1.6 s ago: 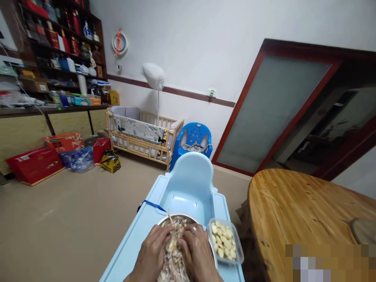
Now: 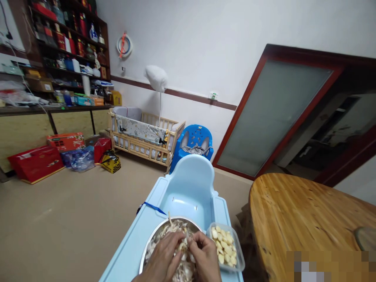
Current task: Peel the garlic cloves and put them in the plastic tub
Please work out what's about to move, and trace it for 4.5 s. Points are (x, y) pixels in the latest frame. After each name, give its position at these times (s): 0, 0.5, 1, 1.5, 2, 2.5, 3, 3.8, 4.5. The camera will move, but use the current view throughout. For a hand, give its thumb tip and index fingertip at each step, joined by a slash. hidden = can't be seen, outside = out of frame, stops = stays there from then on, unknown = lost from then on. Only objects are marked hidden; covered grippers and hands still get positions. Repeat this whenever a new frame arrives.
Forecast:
garlic clove: hidden hidden hidden hidden (182, 249) (181, 247) (182, 248) (187, 246) (192, 243)
left hand: (179, 250)/(188, 237) (179, 244)/(185, 242) (177, 250)/(189, 242) (181, 250)/(194, 243) (178, 244)/(189, 243) (181, 251)/(186, 243) (181, 250)/(187, 251) (181, 249)/(187, 250) (179, 249)/(189, 246)
right hand: (188, 236)/(191, 249) (187, 248)/(187, 257) (184, 251)/(180, 245) (185, 244)/(181, 254) (188, 241)/(184, 254) (189, 245)/(182, 251) (184, 247)/(181, 253) (186, 245)/(186, 247) (194, 236)/(187, 235)

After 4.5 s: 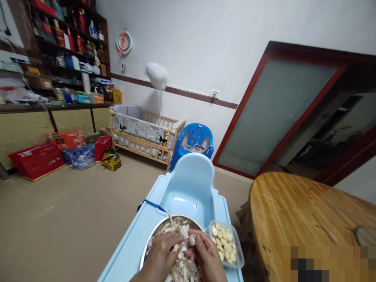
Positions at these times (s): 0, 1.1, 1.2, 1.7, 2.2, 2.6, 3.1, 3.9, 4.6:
left hand: (179, 246)/(190, 243) (174, 237)/(184, 236) (174, 236)/(186, 233) (179, 237)/(191, 236) (189, 242)/(195, 246) (187, 242)/(189, 253) (182, 234)/(185, 245) (191, 244)/(194, 251) (190, 241)/(190, 252)
right hand: (195, 233)/(188, 233) (191, 240)/(187, 236) (192, 240)/(187, 234) (198, 234)/(195, 228) (194, 242)/(194, 240) (190, 248)/(192, 241) (197, 238)/(194, 237) (193, 243)/(196, 243) (191, 245)/(193, 245)

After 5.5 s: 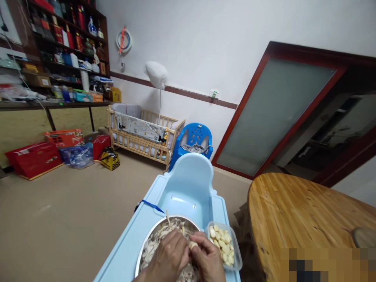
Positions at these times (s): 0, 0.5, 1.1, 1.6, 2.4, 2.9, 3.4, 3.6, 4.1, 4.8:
garlic clove: (193, 246) (190, 246) (195, 244) (198, 240) (187, 242) (187, 243) (191, 240) (191, 240) (189, 243) (194, 241)
left hand: (185, 242)/(188, 253) (181, 239)/(186, 249) (171, 234)/(177, 240) (176, 237)/(180, 244) (181, 241)/(189, 244) (186, 240)/(190, 252) (183, 236)/(188, 241) (182, 235)/(186, 241) (183, 240)/(186, 250) (179, 239)/(182, 245)
right hand: (193, 245)/(192, 240) (191, 244)/(194, 238) (196, 240)/(195, 236) (201, 239)/(202, 233) (186, 245)/(187, 237) (187, 247)/(184, 240) (192, 241)/(191, 236) (190, 243)/(192, 236) (188, 245)/(188, 241) (195, 244)/(196, 240)

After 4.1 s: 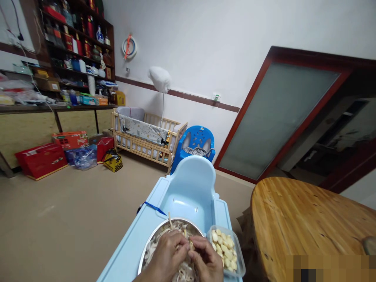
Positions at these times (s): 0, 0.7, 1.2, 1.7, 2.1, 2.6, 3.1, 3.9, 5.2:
garlic clove: (192, 246) (197, 245) (198, 242) (190, 245) (192, 240) (194, 238) (199, 241) (194, 242) (194, 243)
left hand: (185, 243)/(188, 254) (181, 242)/(184, 249) (177, 242)/(182, 251) (182, 242)/(191, 243) (186, 238)/(189, 244) (187, 233)/(190, 240) (182, 238)/(186, 245) (187, 247)/(187, 249) (183, 244)/(184, 248)
right hand: (190, 249)/(190, 245) (197, 248)/(199, 244) (199, 243)/(198, 236) (192, 246)/(188, 237) (191, 243)/(189, 233) (192, 239)/(190, 234) (200, 240)/(199, 235) (196, 238)/(196, 240) (194, 245)/(193, 238)

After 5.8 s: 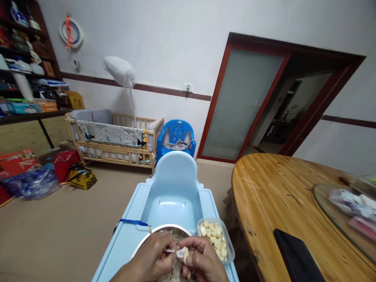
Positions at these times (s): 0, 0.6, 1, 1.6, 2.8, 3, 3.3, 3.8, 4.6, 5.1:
garlic clove: (184, 255) (190, 244) (183, 249) (181, 249) (190, 240) (192, 236) (189, 241) (185, 244) stops
left hand: (166, 254)/(172, 257) (173, 265)/(177, 273) (176, 255)/(178, 248) (177, 247)/(180, 252) (170, 256)/(173, 264) (172, 255)/(173, 262) (177, 249)/(179, 250) (176, 244)/(179, 250) (171, 245)/(174, 253) (177, 245)/(183, 246)
right hand: (183, 258)/(180, 245) (191, 248)/(188, 236) (184, 257)/(183, 243) (181, 258)/(181, 246) (191, 240)/(192, 233) (194, 237)/(194, 226) (191, 240)/(192, 239) (184, 242)/(188, 247) (185, 245)/(188, 246) (180, 250)/(183, 247)

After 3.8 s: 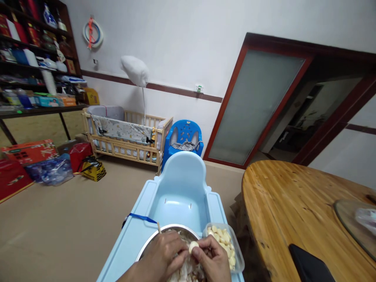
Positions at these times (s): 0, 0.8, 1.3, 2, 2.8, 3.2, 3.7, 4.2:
garlic clove: (193, 248) (193, 250) (191, 249) (199, 242) (194, 246) (192, 247) (194, 248) (200, 242)
right hand: (193, 246)/(196, 251) (194, 249)/(196, 250) (189, 253)/(191, 251) (201, 241)/(201, 235) (194, 246)/(196, 245) (192, 248)/(194, 249) (195, 246)/(195, 247) (202, 237)/(198, 240)

